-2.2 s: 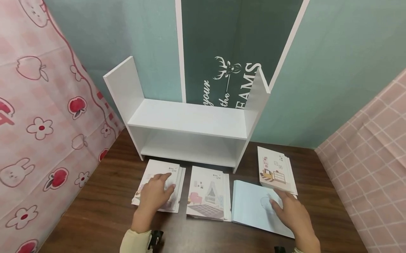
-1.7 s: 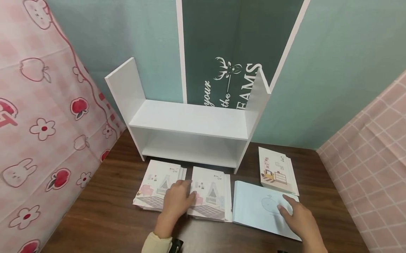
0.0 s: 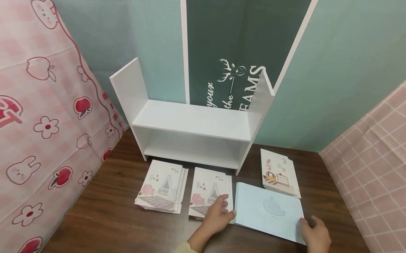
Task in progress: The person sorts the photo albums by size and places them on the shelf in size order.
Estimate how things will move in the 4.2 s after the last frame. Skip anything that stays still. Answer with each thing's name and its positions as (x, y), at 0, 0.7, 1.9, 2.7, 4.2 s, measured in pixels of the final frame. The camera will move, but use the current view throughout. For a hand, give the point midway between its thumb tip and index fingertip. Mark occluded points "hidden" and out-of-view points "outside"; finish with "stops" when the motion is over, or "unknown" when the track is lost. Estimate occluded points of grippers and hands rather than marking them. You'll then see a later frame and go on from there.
stack of light blue whale albums: (269, 212) (269, 212) (270, 211) (263, 206) (238, 195)
left hand: (237, 206) (245, 213) (244, 216) (234, 211) (207, 202)

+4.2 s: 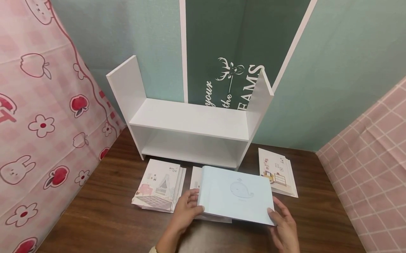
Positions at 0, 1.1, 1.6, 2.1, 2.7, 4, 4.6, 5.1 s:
stack of light blue whale albums: (236, 195) (215, 186) (209, 181) (205, 173) (203, 163) (198, 144) (196, 130) (193, 122)
left hand: (205, 202) (181, 193) (174, 188) (168, 182) (164, 171) (155, 149) (154, 134) (156, 125)
right hand: (275, 204) (255, 197) (249, 192) (247, 183) (247, 174) (246, 153) (240, 137) (235, 127)

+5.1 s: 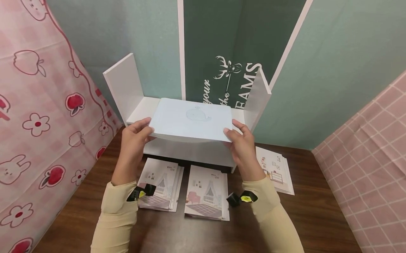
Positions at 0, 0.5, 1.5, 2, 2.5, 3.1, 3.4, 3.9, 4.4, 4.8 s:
stack of light blue whale albums: (192, 120) (192, 113) (192, 112) (191, 114) stops
left hand: (153, 123) (154, 113) (160, 111) (159, 112) (164, 117) (169, 134) (171, 142) (182, 161) (188, 172) (189, 181)
right hand: (233, 125) (230, 117) (227, 116) (225, 118) (222, 124) (222, 142) (221, 149) (220, 164) (220, 174) (220, 184)

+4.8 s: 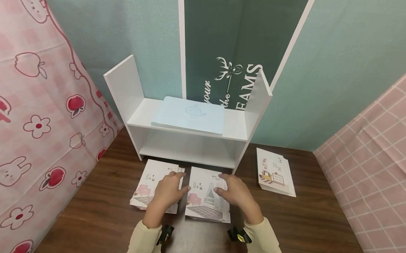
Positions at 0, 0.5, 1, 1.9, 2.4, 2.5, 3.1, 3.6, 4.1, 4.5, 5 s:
stack of white albums with pink room cover: (208, 194) (208, 194) (208, 194) (208, 194) (210, 193) (210, 193) (208, 192) (198, 186) (187, 179) (179, 173) (173, 165)
left hand: (190, 183) (194, 194) (196, 199) (194, 203) (195, 201) (195, 201) (194, 201) (182, 199) (170, 194) (162, 188) (155, 179)
right hand: (221, 185) (223, 195) (228, 199) (233, 202) (233, 204) (233, 204) (233, 208) (222, 208) (210, 202) (201, 197) (196, 188)

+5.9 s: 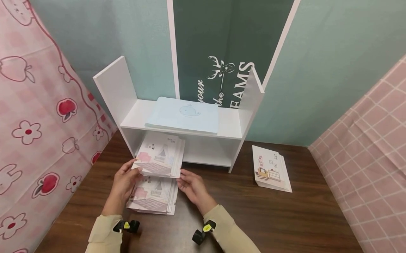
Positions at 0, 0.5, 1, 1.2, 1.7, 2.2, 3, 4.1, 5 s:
stack of white albums with pink room cover: (159, 155) (156, 149) (155, 147) (155, 146) (155, 145) (153, 145) stops
left hand: (141, 165) (137, 160) (137, 155) (137, 153) (138, 153) (135, 154) (138, 164) (145, 191) (137, 197)
right hand: (184, 175) (184, 169) (181, 165) (181, 164) (180, 163) (177, 163) (172, 174) (178, 199) (180, 202)

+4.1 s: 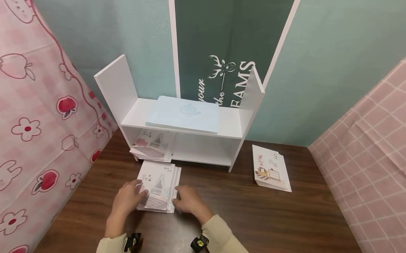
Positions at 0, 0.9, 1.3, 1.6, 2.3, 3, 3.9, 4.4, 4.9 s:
stack of white albums with pink room cover: (156, 186) (156, 186) (156, 186) (156, 188) (156, 190) (166, 189) (177, 180) (181, 174) (182, 168)
left hand: (145, 189) (137, 195) (138, 196) (139, 200) (139, 204) (149, 203) (162, 195) (167, 188) (167, 181)
right hand: (177, 197) (180, 200) (180, 200) (181, 201) (182, 205) (191, 209) (201, 202) (205, 196) (205, 188)

